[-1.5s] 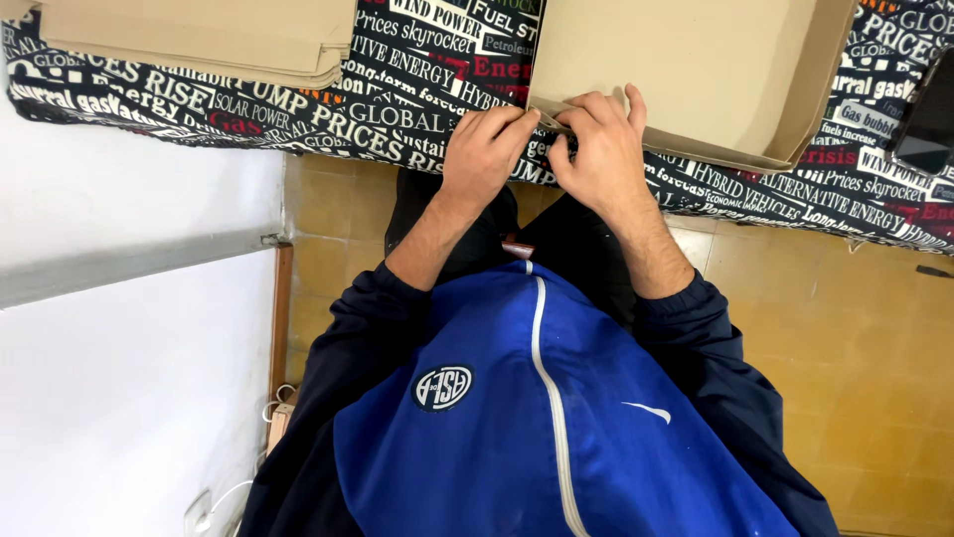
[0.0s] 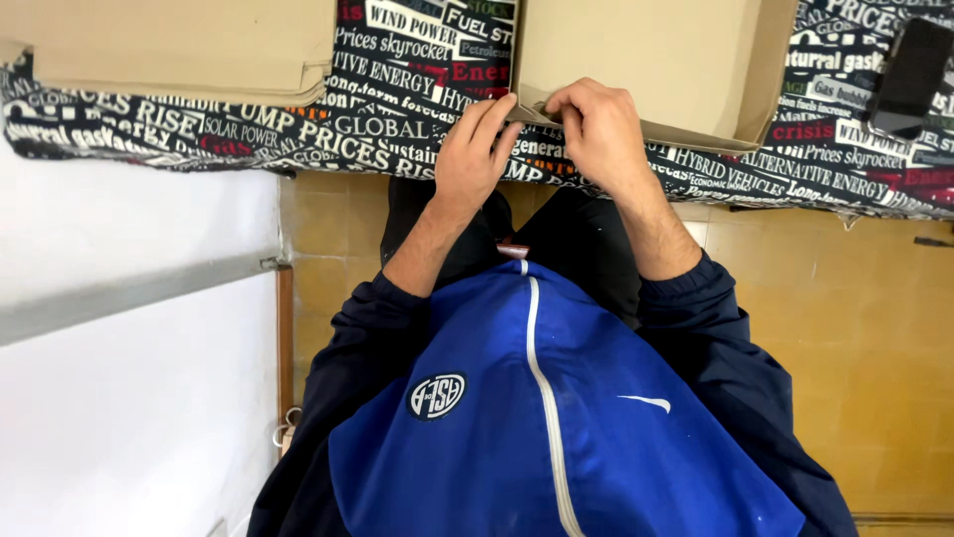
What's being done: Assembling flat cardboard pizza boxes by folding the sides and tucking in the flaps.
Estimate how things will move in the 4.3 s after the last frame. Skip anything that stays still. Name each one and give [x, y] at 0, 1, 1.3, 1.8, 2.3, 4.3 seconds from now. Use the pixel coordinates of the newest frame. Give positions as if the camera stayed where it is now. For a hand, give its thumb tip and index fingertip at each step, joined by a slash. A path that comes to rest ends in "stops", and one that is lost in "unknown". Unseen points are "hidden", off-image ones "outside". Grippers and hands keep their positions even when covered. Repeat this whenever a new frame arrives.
brown cardboard pizza box: [648, 48] [651, 51] [652, 51] [648, 55] [655, 58] [709, 42]
left hand: [519, 123]/[513, 97] [507, 119]/[513, 114] [509, 123]/[515, 111] [496, 111]/[495, 107] [519, 109]/[522, 103] [568, 192]/[537, 116]

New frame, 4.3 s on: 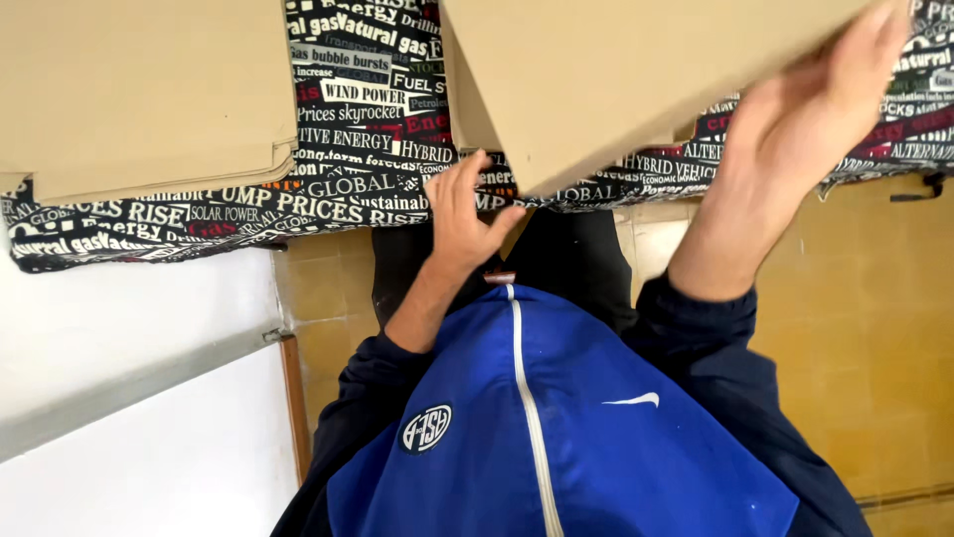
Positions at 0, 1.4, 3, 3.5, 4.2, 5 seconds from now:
brown cardboard pizza box: [611, 63] [576, 48] hidden outside outside hidden
brown cardboard pizza box: [146, 82] [146, 82] [146, 82] [146, 82] [146, 82] [187, 82]
left hand: [522, 212]/[480, 150] [470, 126]/[458, 103] [465, 142]/[462, 130] [461, 139]/[457, 125] [462, 130]/[459, 120] [308, 143]/[291, 126]

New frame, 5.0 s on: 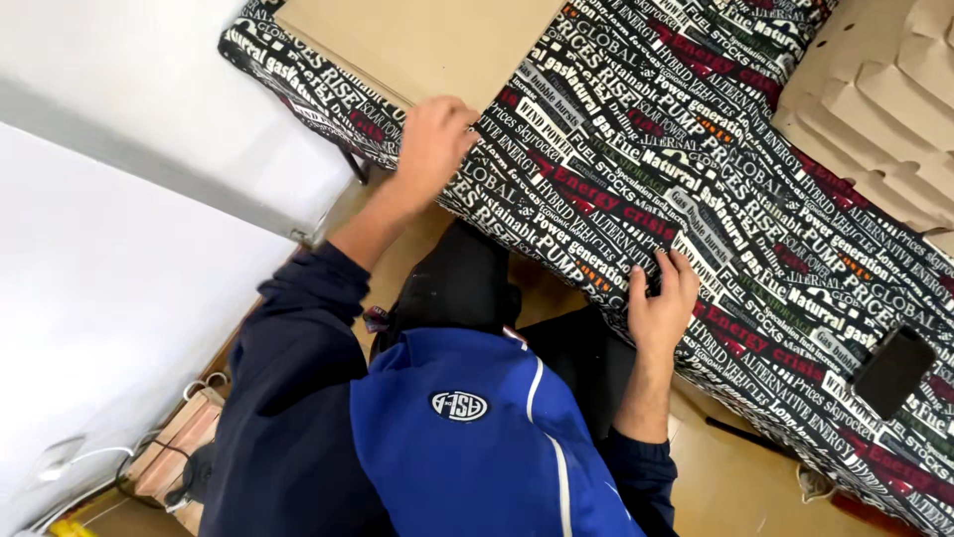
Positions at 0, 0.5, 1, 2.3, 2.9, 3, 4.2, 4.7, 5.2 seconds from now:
brown cardboard pizza box: [425, 37] [420, 48] [428, 44] [689, 217] [699, 228] [700, 230] [646, 194] [712, 215] [710, 219]
left hand: [484, 135]/[484, 116] [448, 128]/[446, 112] [457, 99]/[454, 97] [524, 207]/[542, 204] [557, 226]/[565, 222] [555, 224]/[563, 222] [541, 225]/[553, 217] [600, 296]/[616, 287] [577, 249]/[580, 220]
right hand: [639, 266]/[660, 250] [640, 266]/[658, 250] [640, 267]/[657, 250] [645, 336]/[677, 325] [652, 336]/[680, 325] [652, 335]/[680, 326] [659, 328]/[658, 319] [647, 330]/[666, 306] [643, 321]/[670, 300]

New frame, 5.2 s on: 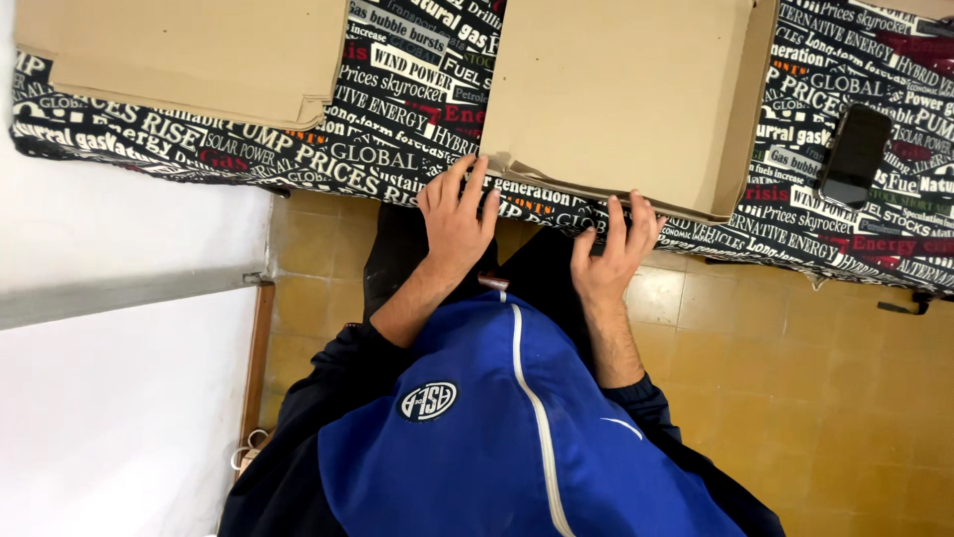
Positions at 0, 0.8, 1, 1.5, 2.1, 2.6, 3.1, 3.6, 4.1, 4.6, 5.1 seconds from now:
brown cardboard pizza box: [623, 87] [627, 89] [630, 90] [643, 85] [635, 89] [570, 86] [647, 82] [650, 85] stops
left hand: [496, 188]/[486, 158] [509, 195]/[507, 164] [525, 197]/[532, 167] [495, 190]/[498, 147] [489, 194]/[504, 152] [478, 177]/[483, 165] [532, 226]/[547, 215] [511, 204]/[520, 177] [551, 210]/[555, 175] [529, 206]/[540, 174] [519, 182]/[519, 175]
right hand: [594, 228]/[611, 197] [593, 229]/[605, 203] [592, 229]/[606, 203] [564, 214]/[573, 187] [517, 208]/[528, 191] [597, 233]/[599, 228] [584, 217]/[594, 188] [584, 216]/[591, 191] [583, 216]/[590, 193] [584, 207]/[593, 190] [589, 194]/[590, 188]

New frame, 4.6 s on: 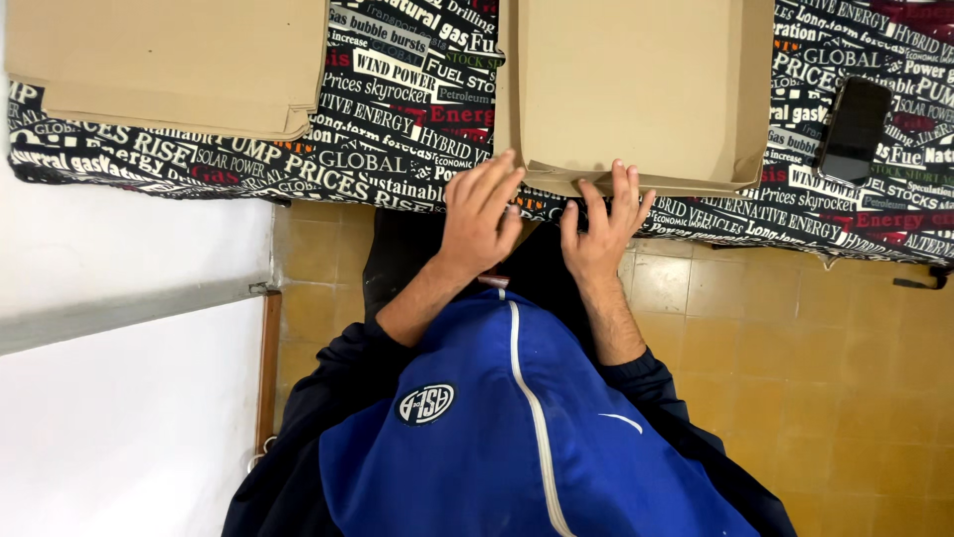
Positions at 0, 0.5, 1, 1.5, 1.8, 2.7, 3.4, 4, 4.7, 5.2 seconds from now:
brown cardboard pizza box: [635, 78] [636, 74] [644, 69] [641, 71] [604, 74] [610, 75] [609, 81] [616, 80] [615, 68] [617, 61]
left hand: [515, 203]/[524, 170] [504, 179]/[504, 172] [536, 178]/[534, 179] [519, 183]/[528, 165] [460, 157]/[463, 131] [516, 202]/[524, 188] [478, 176]/[480, 166] [502, 179]/[500, 170] [503, 183]/[497, 152] [498, 186]/[492, 154]
right hand: [573, 200]/[580, 182] [577, 187]/[578, 180] [574, 181]/[573, 173] [544, 181]/[544, 161] [514, 202]/[506, 197] [592, 214]/[594, 186] [583, 203]/[592, 183] [583, 203]/[592, 181] [530, 170]/[530, 160] [509, 167]/[494, 135]

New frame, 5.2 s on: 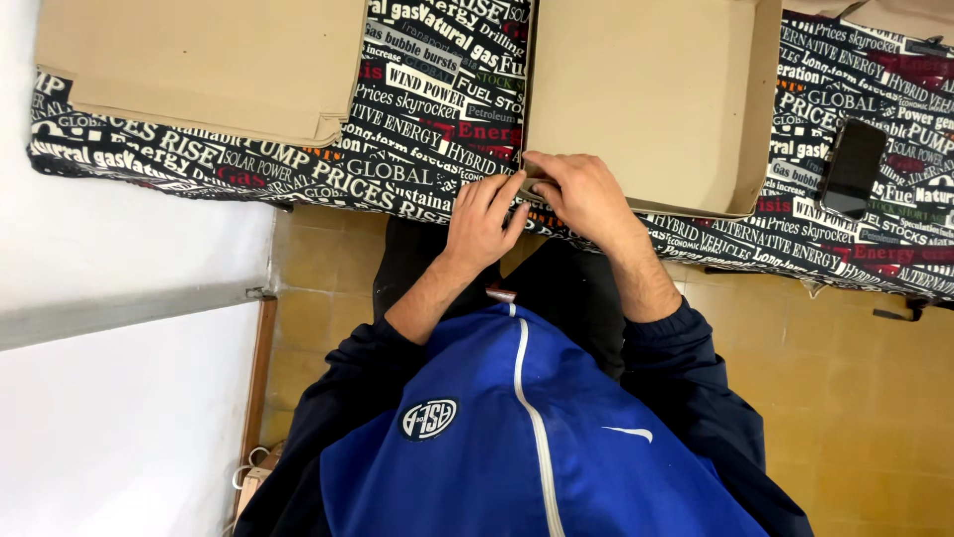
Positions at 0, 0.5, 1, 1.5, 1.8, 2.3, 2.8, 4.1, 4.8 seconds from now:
brown cardboard pizza box: [650, 92] [648, 98] [652, 98] [655, 93] [665, 91] [656, 92] [685, 108] [657, 94] [708, 79]
left hand: [527, 203]/[524, 172] [523, 201]/[520, 173] [527, 205]/[529, 180] [531, 205]/[534, 186] [532, 203]/[535, 186] [537, 211]/[531, 184] [534, 222]/[511, 182] [554, 189]/[543, 153] [542, 206]/[538, 154]
right hand: [537, 186]/[525, 154] [534, 185]/[525, 176] [548, 180]/[545, 178] [577, 151]/[572, 150] [627, 121]/[629, 113] [809, 28]/[825, 29] [851, 221]/[853, 206] [709, 201]/[735, 180] [722, 201]/[770, 188]

